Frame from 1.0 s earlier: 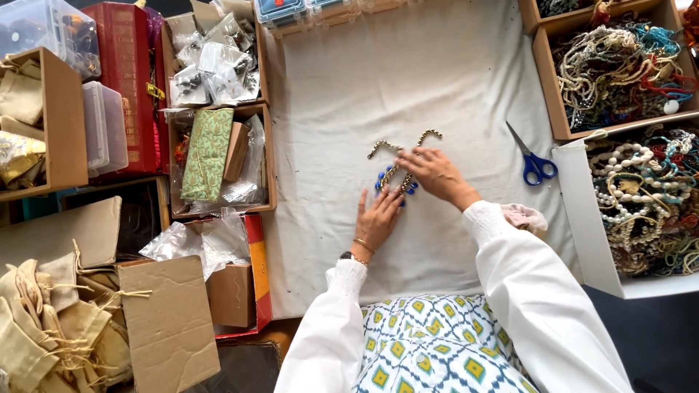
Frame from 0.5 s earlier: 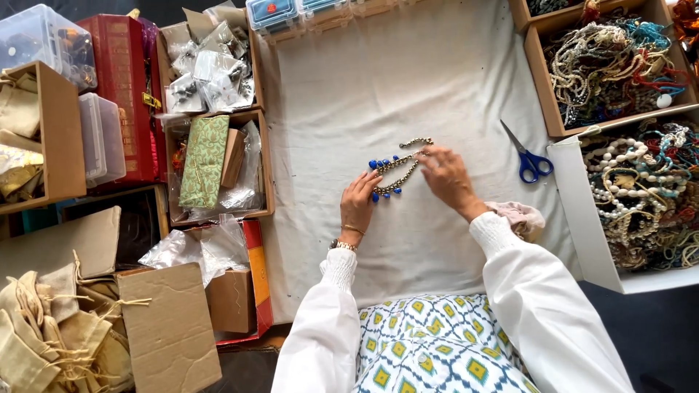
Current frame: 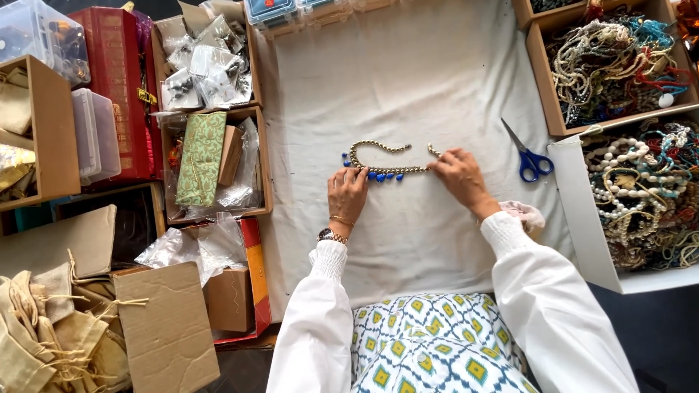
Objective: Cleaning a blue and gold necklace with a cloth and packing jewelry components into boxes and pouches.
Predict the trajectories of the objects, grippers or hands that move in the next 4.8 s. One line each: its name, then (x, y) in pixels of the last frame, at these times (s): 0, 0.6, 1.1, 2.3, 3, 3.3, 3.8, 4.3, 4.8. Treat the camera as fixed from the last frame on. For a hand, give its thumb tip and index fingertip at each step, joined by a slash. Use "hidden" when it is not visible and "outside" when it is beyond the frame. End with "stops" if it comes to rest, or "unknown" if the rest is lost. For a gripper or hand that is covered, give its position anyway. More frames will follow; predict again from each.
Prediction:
blue and gold necklace: (382, 169) (400, 160) (401, 160) (402, 171) (384, 161) (396, 164) (394, 165) (394, 168) (388, 169)
left hand: (366, 179)/(366, 167) (352, 174)/(359, 157) (356, 173)/(350, 169) (361, 162)/(351, 151) (424, 191)/(413, 167) (401, 198)/(394, 192) (373, 178)/(365, 171) (382, 191)/(370, 153) (368, 171)/(356, 156)
right hand: (429, 172)/(429, 166) (442, 162)/(437, 155) (449, 158)/(450, 152) (444, 148)/(447, 133) (412, 140)/(392, 124) (419, 141)/(410, 126) (434, 149)/(431, 141) (432, 155)/(432, 144) (433, 156)/(432, 146)

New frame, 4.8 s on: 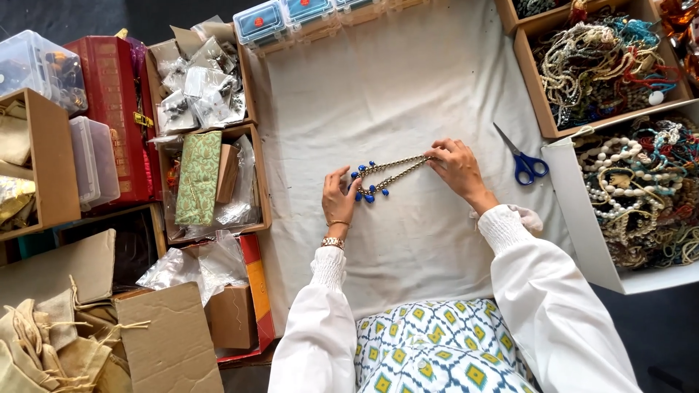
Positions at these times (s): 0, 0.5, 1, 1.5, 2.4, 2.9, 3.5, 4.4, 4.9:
small clear plastic bag: hidden hidden hidden hidden hidden hidden hidden (201, 257) (162, 262)
left hand: (364, 181)/(352, 167) (379, 192)/(372, 182) (378, 196)/(374, 186) (380, 192)/(373, 176) (371, 189)/(369, 178) (369, 190)/(361, 172) (362, 254)/(337, 230) (245, 184)/(239, 179) (174, 205)/(145, 200)
right hand: (428, 163)/(427, 154) (423, 169)/(418, 167) (418, 174)/(415, 170) (427, 167)/(424, 160) (447, 156)/(441, 152) (448, 164)/(446, 153) (456, 176)/(468, 145) (441, 176)/(447, 152) (436, 179)/(442, 154)

